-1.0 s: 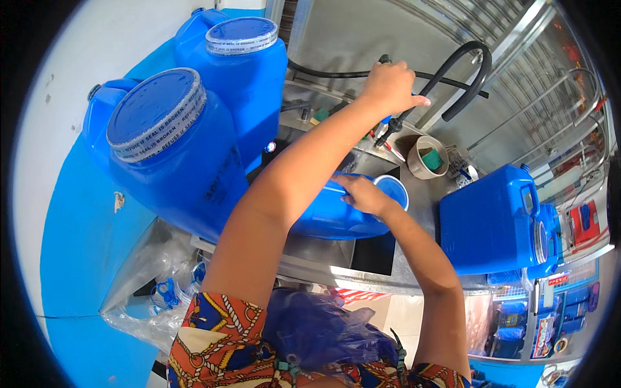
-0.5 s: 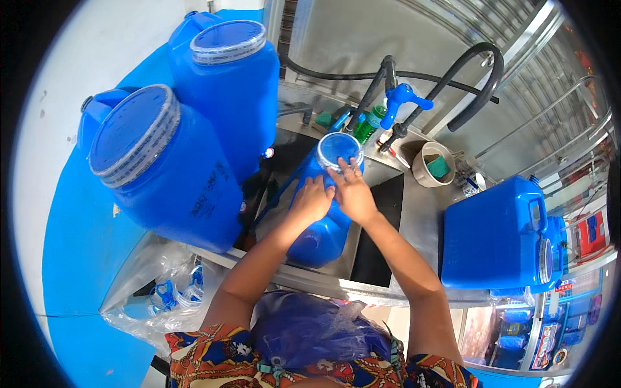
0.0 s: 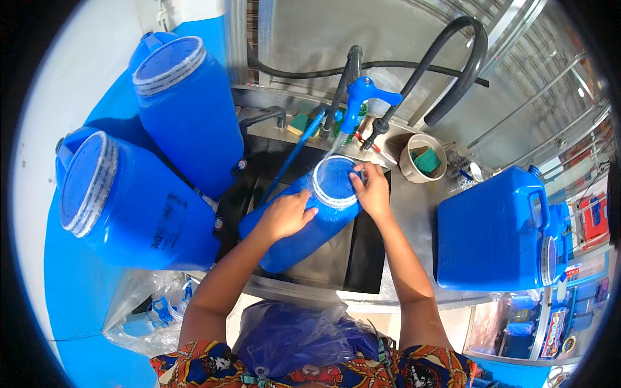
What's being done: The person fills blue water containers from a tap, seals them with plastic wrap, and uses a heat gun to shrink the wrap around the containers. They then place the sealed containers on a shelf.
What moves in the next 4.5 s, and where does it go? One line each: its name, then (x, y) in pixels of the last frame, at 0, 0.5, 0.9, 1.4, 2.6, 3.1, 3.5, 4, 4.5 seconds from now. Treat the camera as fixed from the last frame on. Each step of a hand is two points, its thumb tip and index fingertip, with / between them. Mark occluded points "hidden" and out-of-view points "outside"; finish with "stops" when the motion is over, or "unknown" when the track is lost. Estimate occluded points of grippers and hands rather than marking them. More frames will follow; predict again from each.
blue water container with round lid: (303, 215) (320, 232) (319, 230) (299, 227) (279, 210) (310, 219) (326, 230) (329, 236) (331, 234)
left hand: (315, 208)/(305, 196) (359, 249)/(353, 239) (343, 246)/(338, 229) (297, 218)/(296, 180) (271, 191)/(255, 169) (313, 214)/(300, 196) (367, 228)/(354, 213) (386, 218)/(378, 213) (396, 225)/(395, 221)
right hand: (352, 177)/(358, 170) (406, 220)/(407, 221) (396, 215)/(398, 215) (335, 164)/(342, 163) (369, 201)/(372, 193) (398, 184)/(402, 168) (397, 215)/(395, 216) (405, 233)/(405, 229) (400, 236)/(400, 235)

